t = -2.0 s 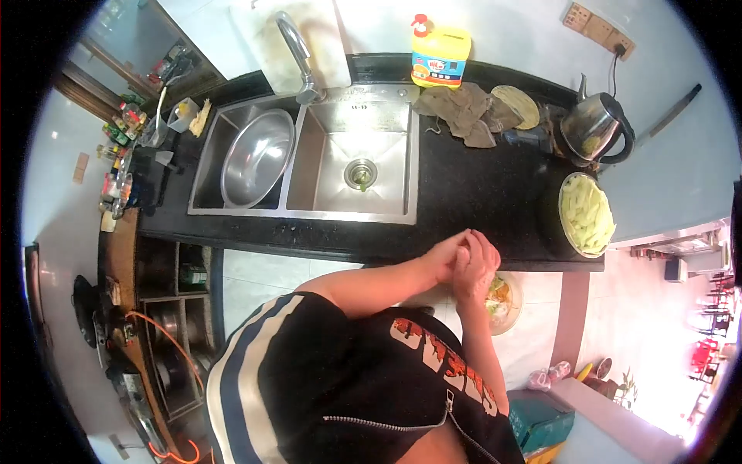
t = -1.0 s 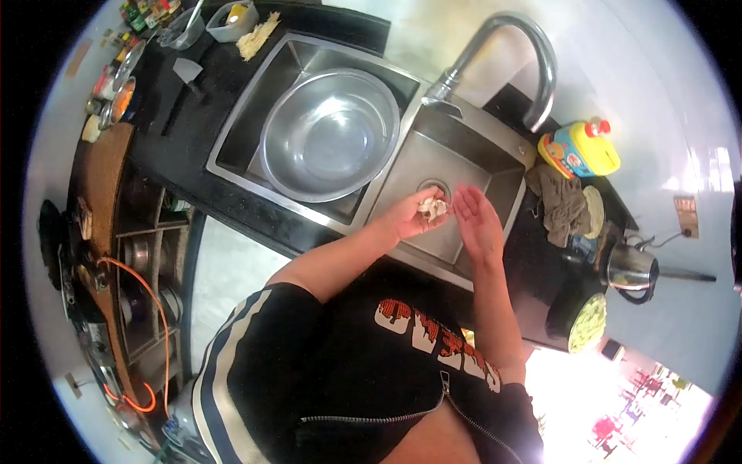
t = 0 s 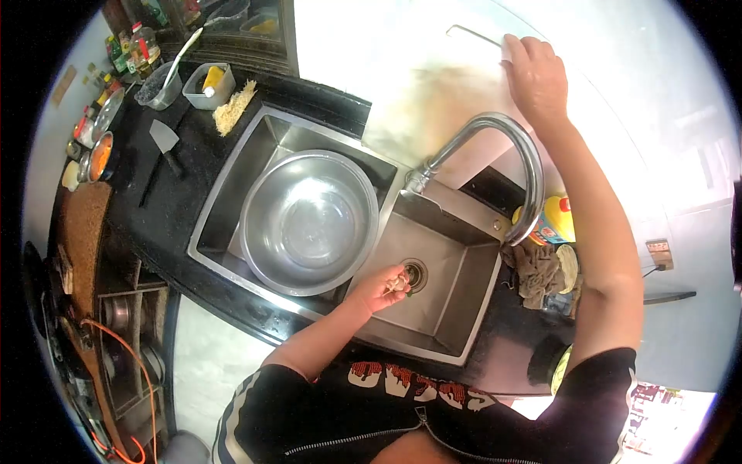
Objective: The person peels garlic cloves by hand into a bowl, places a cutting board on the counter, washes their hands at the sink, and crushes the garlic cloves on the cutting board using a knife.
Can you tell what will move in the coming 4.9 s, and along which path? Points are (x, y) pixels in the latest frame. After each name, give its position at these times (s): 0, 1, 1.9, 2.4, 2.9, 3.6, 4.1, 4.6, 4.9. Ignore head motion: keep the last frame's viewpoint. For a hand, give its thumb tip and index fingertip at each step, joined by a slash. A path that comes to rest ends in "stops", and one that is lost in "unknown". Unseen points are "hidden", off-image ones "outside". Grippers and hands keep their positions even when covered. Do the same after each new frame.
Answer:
white cutting board: (446, 107) (564, 238) (477, 342) (493, 330) (503, 336) stops
handful of garlic cloves: (399, 282) (415, 305) (421, 351) (444, 348) (440, 293) (433, 279) hidden hidden hidden
left hand: (399, 267)/(401, 275) (423, 290)/(427, 294) (436, 345)/(433, 348) (463, 345)/(459, 346) (447, 280)/(447, 286) (441, 265)/(440, 269) (435, 248)/(441, 252) (457, 246)/(470, 250) (450, 250)/(463, 254)
right hand: (509, 61)/(513, 41) (639, 224)/(645, 235) (531, 365)/(529, 370) (536, 354)/(537, 356) (459, 267)/(459, 254) (433, 204)/(433, 200) (423, 223)/(423, 217) (453, 254)/(459, 243) (456, 250)/(453, 248)

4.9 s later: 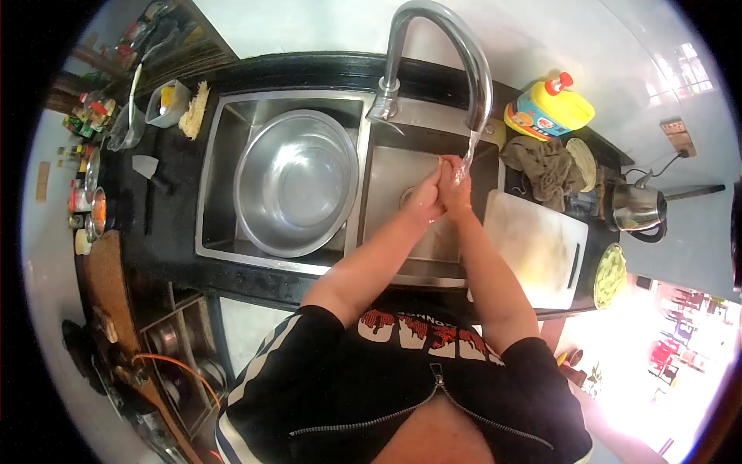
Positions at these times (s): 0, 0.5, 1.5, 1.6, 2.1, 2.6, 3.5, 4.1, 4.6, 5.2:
left hand: (437, 166)/(454, 166) (443, 173)/(456, 172) (447, 178)/(458, 180) (437, 169)/(448, 171) (410, 146)/(426, 148) (407, 124)/(420, 130) (445, 247)/(441, 242) (441, 253)/(437, 252) (317, 246)/(320, 251) (201, 272)/(208, 270)
right hand: (444, 164)/(442, 163) (445, 172)/(446, 172) (447, 174)/(447, 178) (441, 178)/(439, 179) (414, 151)/(414, 151) (410, 132)/(412, 133) (525, 259)/(536, 253) (531, 254)/(522, 253) (360, 232)/(363, 224) (165, 195)/(154, 179)

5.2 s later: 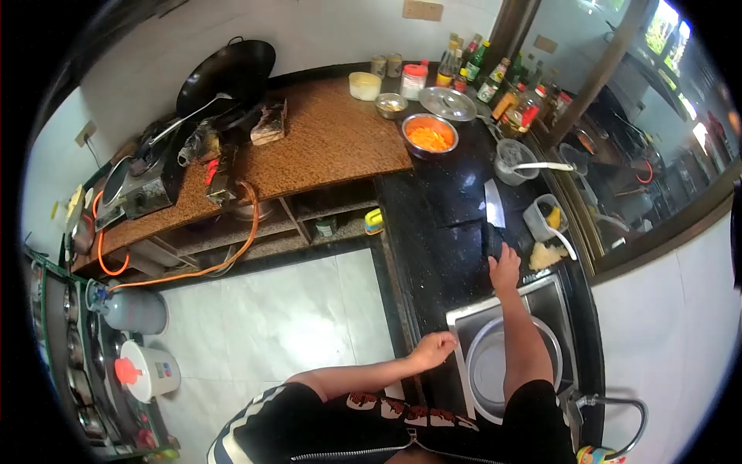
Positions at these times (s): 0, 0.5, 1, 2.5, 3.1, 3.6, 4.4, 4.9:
cleaver with black handle: (495, 212) (499, 227) (558, 374) outside outside outside outside outside
left hand: (453, 343)/(453, 347) (456, 339)/(456, 342) (498, 379)/(495, 384) outside outside outside outside outside
right hand: (491, 259)/(505, 243) (496, 259)/(506, 253) (525, 402)/(524, 397) outside outside outside outside outside

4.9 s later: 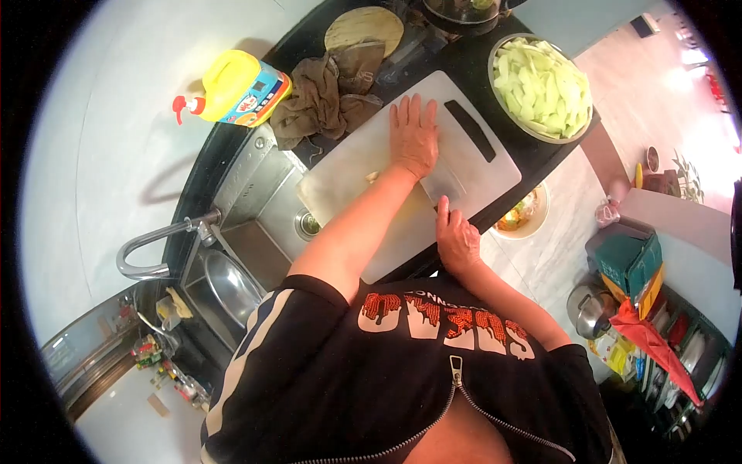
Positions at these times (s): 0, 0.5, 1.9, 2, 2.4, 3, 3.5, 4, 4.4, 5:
cleaver with black handle: (441, 180) (446, 171) (441, 179) (441, 178) (443, 185) (444, 174) (441, 171) (461, 187) (453, 201) (456, 202)
garlic clove: hidden hidden hidden hidden hidden hidden (430, 171) (432, 163) (435, 156) (442, 146)
left hand: (434, 129)/(433, 102) (441, 117)/(438, 90) (422, 126)/(417, 107) (421, 125)/(417, 107) (427, 135)/(423, 117) (424, 118)/(420, 103) (434, 182)/(425, 167) (396, 156)/(389, 147) (398, 185)/(393, 180) (396, 184)/(394, 179)
right hand: (446, 225)/(447, 198) (448, 214)/(449, 188) (450, 222)/(447, 196) (450, 222)/(446, 195) (451, 226)/(447, 200) (456, 216)/(450, 190) (455, 214)/(460, 194) (473, 233)/(476, 213) (475, 243)/(476, 224) (473, 249)/(475, 230)

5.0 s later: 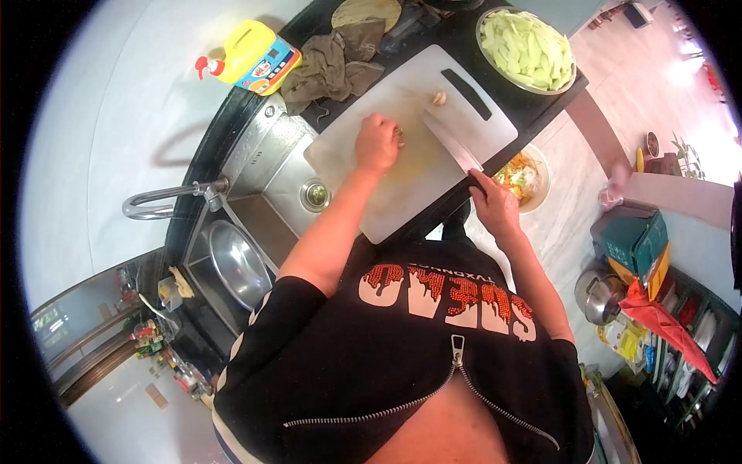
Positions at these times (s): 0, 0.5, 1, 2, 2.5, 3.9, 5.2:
cleaver with black handle: (454, 144) (465, 149) (471, 142) (461, 151) (459, 148) (467, 116) (456, 140)
left hand: (397, 134)/(396, 130) (437, 139)/(435, 132) (439, 133)/(432, 129) (448, 103)/(448, 84) (448, 104)/(449, 85) (416, 144)/(412, 127) (415, 148)/(407, 130)
right hand: (474, 189)/(474, 172) (480, 194)/(483, 176) (481, 200)/(488, 172) (471, 195)/(468, 169) (462, 194)/(470, 163) (476, 184)/(488, 152) (473, 189)/(476, 160)

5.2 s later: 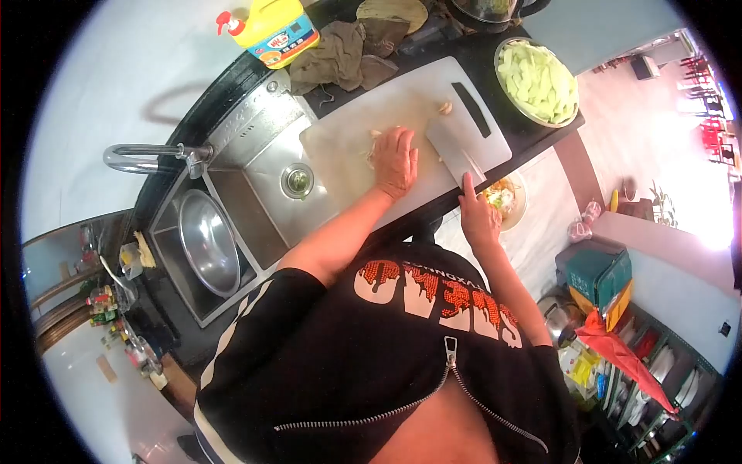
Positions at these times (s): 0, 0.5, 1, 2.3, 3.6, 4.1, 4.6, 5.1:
cleaver with black handle: (454, 151) (489, 135) (466, 152) (468, 169) (449, 162) (482, 146) (473, 156) (467, 159)
left hand: (415, 151)/(412, 132) (431, 160)/(429, 138) (433, 166)/(432, 143) (441, 171)/(437, 159) (420, 169)/(418, 150) (449, 148)/(458, 144) (387, 146)/(384, 141) (427, 156)/(426, 153)
right hand: (462, 200)/(470, 174) (476, 190)/(494, 167) (463, 198)/(472, 176) (470, 217)/(480, 193) (463, 206)/(462, 182) (482, 202)/(490, 179) (473, 209)/(482, 185) (467, 213)/(476, 189)

